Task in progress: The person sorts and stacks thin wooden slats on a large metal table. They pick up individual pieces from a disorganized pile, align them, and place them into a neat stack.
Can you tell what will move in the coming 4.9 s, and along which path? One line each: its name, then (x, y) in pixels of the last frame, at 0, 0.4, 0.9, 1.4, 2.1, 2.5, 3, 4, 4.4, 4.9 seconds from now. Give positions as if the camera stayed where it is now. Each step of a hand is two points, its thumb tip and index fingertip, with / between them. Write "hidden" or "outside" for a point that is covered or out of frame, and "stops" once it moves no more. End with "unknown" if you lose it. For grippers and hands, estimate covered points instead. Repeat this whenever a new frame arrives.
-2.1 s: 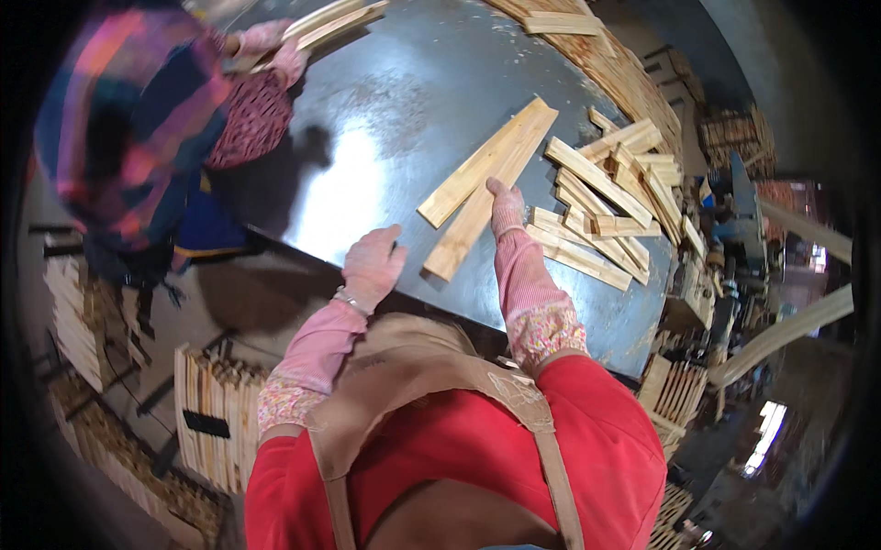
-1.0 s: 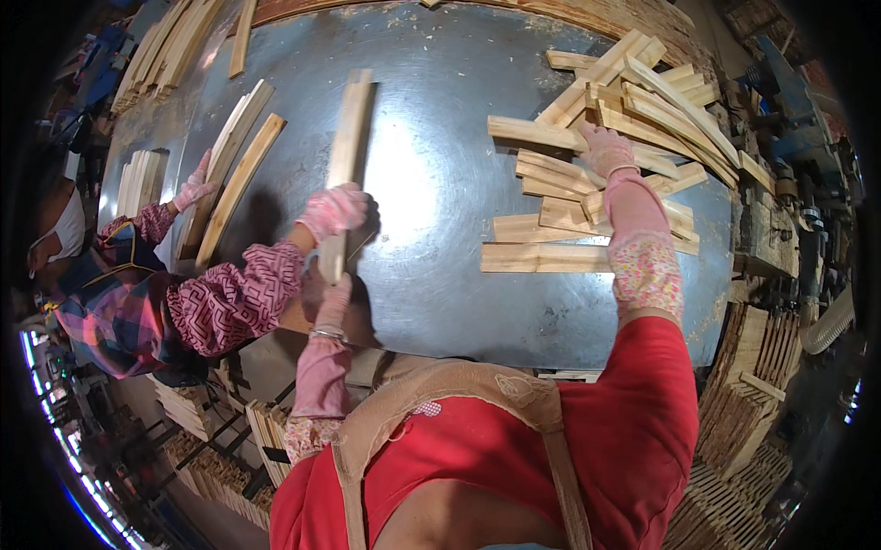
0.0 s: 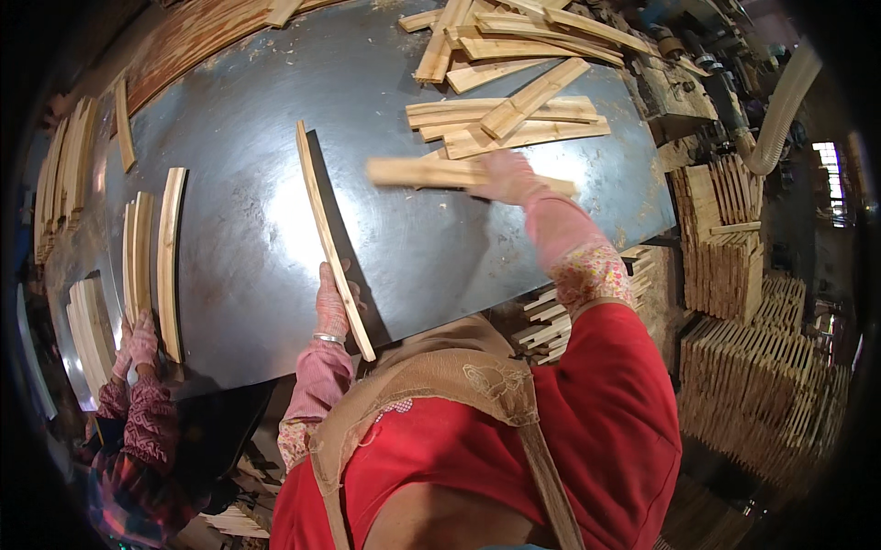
pale wooden slat: (328, 241) (361, 223) (387, 206) (386, 209) (369, 222) (353, 226) (343, 232) (274, 260) (277, 263) (272, 277)
pale wooden slat: (468, 175) (372, 217) (396, 200) (395, 203) (378, 216) (360, 221) (350, 226) (280, 258) (282, 261) (278, 275)
pale wooden slat: (535, 98) (531, 103) (451, 106) (404, 200) (385, 213) (370, 214) (362, 219) (289, 254) (292, 255) (288, 270)
pale wooden slat: (496, 107) (496, 107) (491, 106) (487, 106) (393, 202) (373, 207) (364, 216) (292, 253) (292, 255) (290, 269)
pale wooden slat: (475, 126) (475, 126) (475, 126) (475, 126) (423, 178) (382, 199) (375, 208) (303, 247) (304, 249) (303, 264)
pale wooden slat: (530, 135) (530, 135) (530, 135) (530, 135) (530, 135) (530, 135) (440, 138) (287, 259) (288, 257) (304, 262)
pale wooden slat: (471, 153) (471, 153) (471, 153) (471, 153) (471, 153) (471, 153) (471, 153) (356, 201) (305, 236) (314, 246)
left hand: (331, 262)/(352, 266) (351, 237)/(393, 235) (375, 222)/(419, 217) (372, 224)/(418, 214) (355, 244)/(403, 217) (346, 245)/(390, 220) (332, 252)/(379, 225) (313, 301)/(271, 295) (306, 307)/(285, 301) (301, 307)/(275, 303)
right hand: (474, 189)/(483, 173) (483, 159)/(473, 134) (452, 116)/(453, 108) (527, 127)/(530, 96) (441, 206)/(434, 164) (396, 213)/(396, 186) (451, 140)/(453, 135) (332, 151)/(350, 162) (293, 213)/(312, 192) (310, 208)/(324, 210)

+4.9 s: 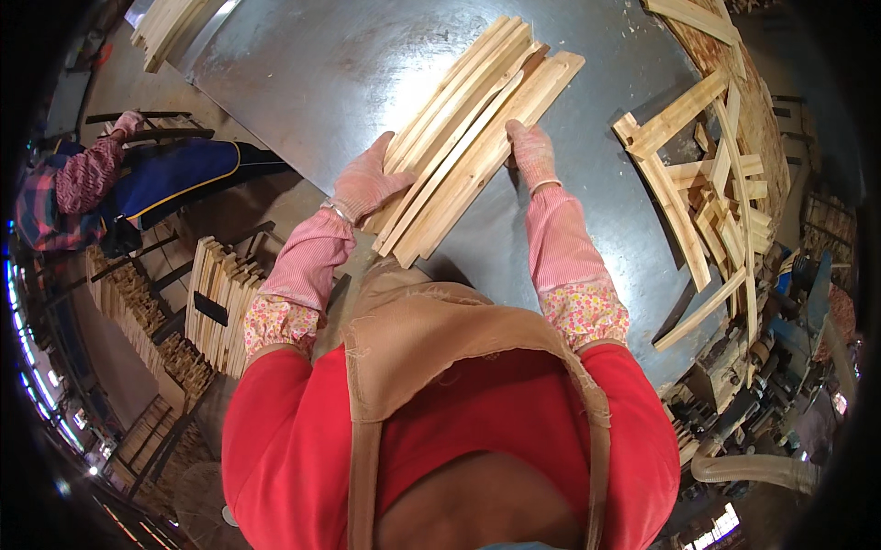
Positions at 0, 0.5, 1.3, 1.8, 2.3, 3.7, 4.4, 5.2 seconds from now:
pale wooden slat: (423, 126) (501, 119) hidden hidden hidden hidden hidden hidden
pale wooden slat: (431, 133) (509, 126) (534, 128) hidden hidden hidden hidden hidden
pale wooden slat: (439, 139) (518, 132) (542, 133) hidden hidden hidden hidden hidden
pale wooden slat: (447, 144) (526, 137) (551, 139) hidden hidden hidden hidden hidden
pale wooden slat: (471, 161) (546, 168) hidden hidden hidden hidden hidden hidden
pale wooden slat: (489, 159) (569, 178) hidden hidden hidden hidden hidden hidden
brown-streaked wooden slat: hidden hidden (665, 170) (664, 414) (576, 417) hidden hidden hidden
pale wooden slat: (668, 199) (668, 199) (668, 199) (668, 199) (668, 199) (553, 309) (494, 155) (574, 127)
knotty wooden slat: hidden hidden hidden hidden hidden (616, 182) (585, 126) (566, 128)
pale wooden slat: hidden hidden hidden hidden hidden hidden (714, 102) (646, 121)
left hand: (410, 173)/(389, 139) (484, 192)/(456, 149) (497, 232)/(495, 171) (638, 375)/(652, 362) (595, 358)/(623, 340) (447, 296)/(479, 277) (462, 211)/(464, 201) (537, 160)/(537, 165)
right hand: (506, 124)/(509, 138) (570, 136)/(568, 150) (645, 213)/(643, 192) (609, 415)/(617, 391) (551, 412)/(549, 409) (609, 277)/(636, 258) (585, 185)/(563, 170) (626, 138)/(620, 141)

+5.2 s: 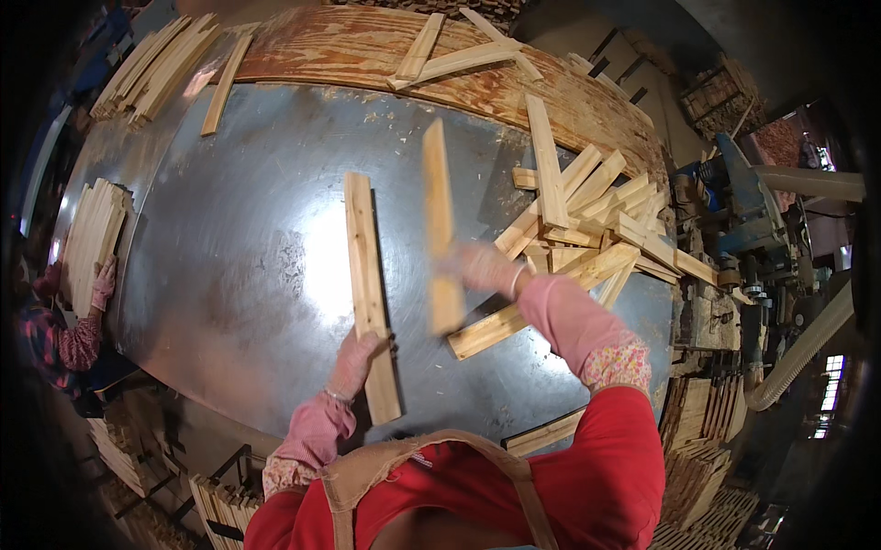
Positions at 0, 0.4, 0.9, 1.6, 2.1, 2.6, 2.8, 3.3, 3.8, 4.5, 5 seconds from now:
pale wooden slat: (366, 298) (376, 296) (377, 299) (342, 307) (328, 328) (329, 333) (331, 338) (315, 363) (315, 363) (315, 363) (312, 342)
knotty wooden slat: (557, 432) (557, 432) (557, 432) (557, 432) (557, 432) (557, 432) (557, 432) (557, 432) (557, 432) (562, 422) (529, 352)
knotty wooden slat: (370, 296) (385, 297) (388, 303) (352, 312) (335, 334) (334, 339) (335, 344) (324, 367) (324, 367) (324, 367) (321, 345)
pale wooden slat: (440, 227) (395, 301) (394, 305) (358, 316) (341, 335) (341, 341) (342, 347) (332, 370) (332, 370) (332, 370) (328, 349)
pale wooden slat: (546, 161) (547, 160) (412, 309) (371, 325) (348, 345) (345, 350) (343, 356) (307, 409) hidden hidden hidden
long yellowish wooden slat: (544, 302) (544, 302) (544, 302) (544, 302) (544, 302) (544, 302) (444, 344) (330, 371) (199, 349) (201, 330) (201, 330)
pale wooden slat: hidden hidden (611, 277) (604, 277) (604, 209) (452, 293) (468, 288) (328, 299) (323, 300) (345, 346) (333, 343)
left hand: (366, 336)/(379, 331) (391, 335)/(396, 324) (400, 350)/(372, 328) (359, 359)/(337, 337) (336, 383)/(306, 354) (337, 390)/(306, 360) (336, 393)/(311, 359) (293, 343)/(301, 327) (229, 366)/(207, 341) (255, 361)/(232, 335) (340, 384)/(295, 350)
right hand: (429, 259)/(437, 257) (528, 188)/(543, 177) (430, 368)/(431, 351) (602, 267)/(590, 258) (583, 242)/(575, 230) (424, 340)/(478, 322) (432, 341)/(469, 315) (357, 408)/(349, 371) (306, 335)/(320, 315) (522, 413)/(553, 419) (521, 392)/(521, 368)

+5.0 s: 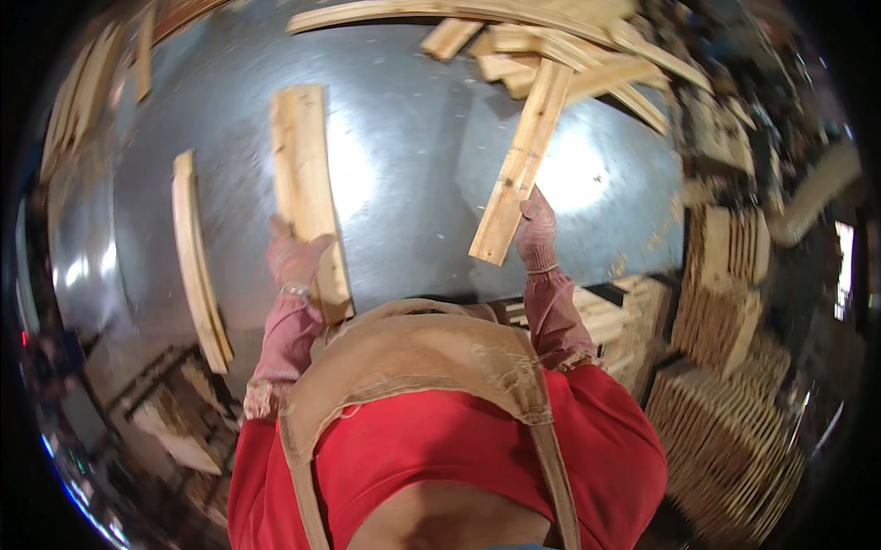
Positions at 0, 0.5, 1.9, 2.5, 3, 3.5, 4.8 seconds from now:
pale wooden slat: (292, 206) (298, 175) hidden hidden hidden hidden hidden
knotty wooden slat: (523, 158) (325, 169) (317, 156) stops
knotty wooden slat: (300, 205) (304, 173) hidden hidden hidden hidden hidden
pale wooden slat: (307, 205) (308, 171) hidden hidden hidden hidden hidden
pale wooden slat: (315, 202) (320, 172) hidden hidden hidden hidden hidden
long knotty wooden slat: hidden hidden outside (316, 74) (179, 237) (169, 229) hidden
pale wooden slat: hidden hidden hidden hidden hidden (567, 66) (386, 51)
tan wooden slat: hidden hidden hidden outside (489, 7) (449, 119) (449, 119)
left hand: (330, 238)/(279, 222) (331, 230)/(288, 205) (214, 248)/(190, 234) (351, 177)/(338, 154) (188, 285)/(185, 277) (332, 204)/(324, 179) (360, 133)/(373, 136)
right hand: (523, 201)/(518, 176) (347, 171)/(340, 151) (495, 22)/(517, 8) (384, 118)/(395, 99) (462, 64)/(485, 55) (440, 91)/(467, 65) (516, 28)/outside

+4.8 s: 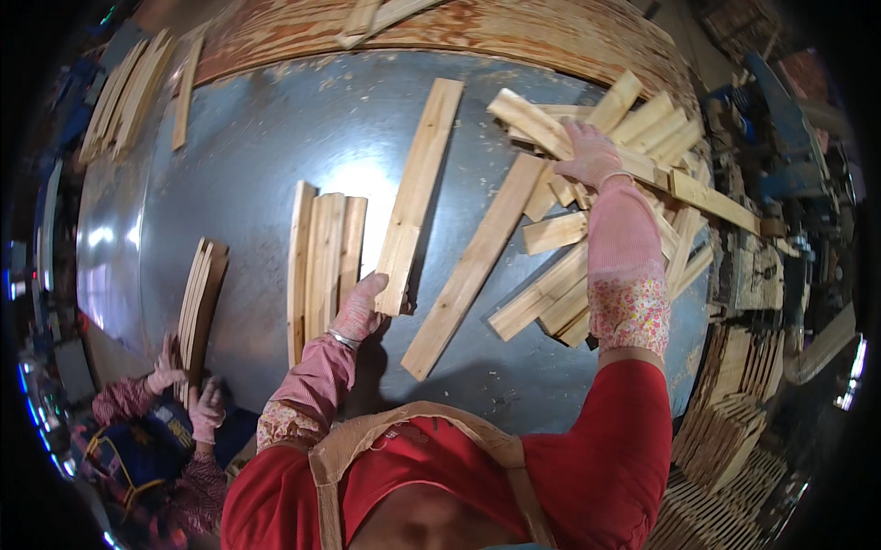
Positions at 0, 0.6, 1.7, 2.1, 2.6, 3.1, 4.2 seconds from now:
pale wooden slat: (418, 192) (398, 276) (338, 301) (319, 312) (278, 322) (291, 317) (259, 265)
pale wooden slat: (578, 144) (431, 268) (345, 300) (327, 310) (288, 322) (293, 323) (273, 266)
tan wooden slat: (474, 265) (474, 265) (361, 297) (350, 304) (386, 271) hidden hidden
knotty wooden slat: hidden hidden hidden hidden (343, 298) (362, 290) (206, 306)
left hand: (383, 277)/(398, 274) (386, 350)/(382, 328) (328, 357)/(328, 340) (322, 365)/(322, 348) (285, 360)/(283, 350) (292, 362)/(287, 347) (314, 274)/(297, 242)
right hand: (563, 167)/(569, 120) (440, 186)/(454, 192) (340, 326)/(357, 304) (326, 334)/(344, 309) (356, 289)/(374, 279) (352, 295)/(375, 260) (412, 162)/(435, 128)

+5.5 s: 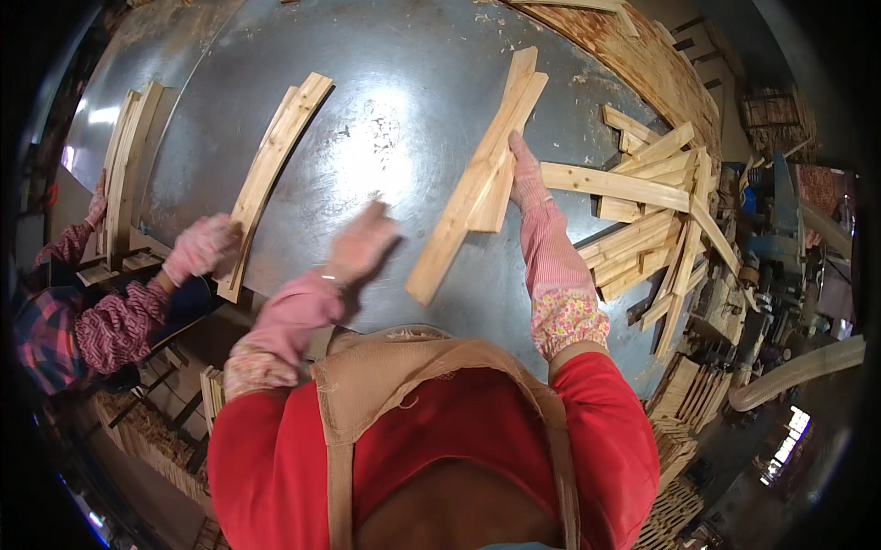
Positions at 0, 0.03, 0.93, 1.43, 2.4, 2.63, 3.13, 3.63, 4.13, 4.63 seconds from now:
pale wooden slat: (475, 176) (475, 173) (443, 161) (450, 177) (376, 161) (387, 152) (387, 152) (387, 152) (387, 152) hidden
pale wooden slat: (505, 154) (503, 153) (447, 168) (454, 187) (383, 165) (396, 156) (396, 156) (396, 156) (396, 156) hidden
long pale wooden slat: (613, 184) (613, 184) (577, 205) (488, 168) (387, 130) (387, 122) (387, 122) (387, 122) (387, 122) hidden
pale wooden slat: hidden hidden (646, 170) (615, 155) (395, 164) (406, 159) (406, 159) (406, 159) (406, 159) hidden
long knotty wooden slat: hidden hidden hidden hidden (624, 171) (602, 157) (559, 154) (549, 141) (484, 186) (376, 141)
long curved wooden slat: hidden hidden hidden hidden hidden hidden (659, 158) (626, 147) (491, 192) (391, 197)
yellowish wooden slat: hidden hidden hidden hidden hidden hidden hidden hidden (517, 265) (457, 199)
left hand: (394, 241)/(380, 212) (411, 243)/(402, 222) (419, 256)/(399, 223) (406, 269)/(396, 227) (379, 246)/(356, 199) (415, 232)/(408, 180) (476, 216)/(483, 175) (469, 214)/(469, 169) (462, 228)/(464, 229) (348, 235)/(317, 191)
right hand: (510, 135)/(491, 138) (512, 136)/(496, 139) (531, 206)/(534, 209) (601, 155)/(618, 134) (442, 197)/(445, 160) (558, 165)/(548, 144) (664, 162)/(678, 162) (670, 184)/(680, 193) (506, 277)/(542, 251) (477, 144)/(469, 148)

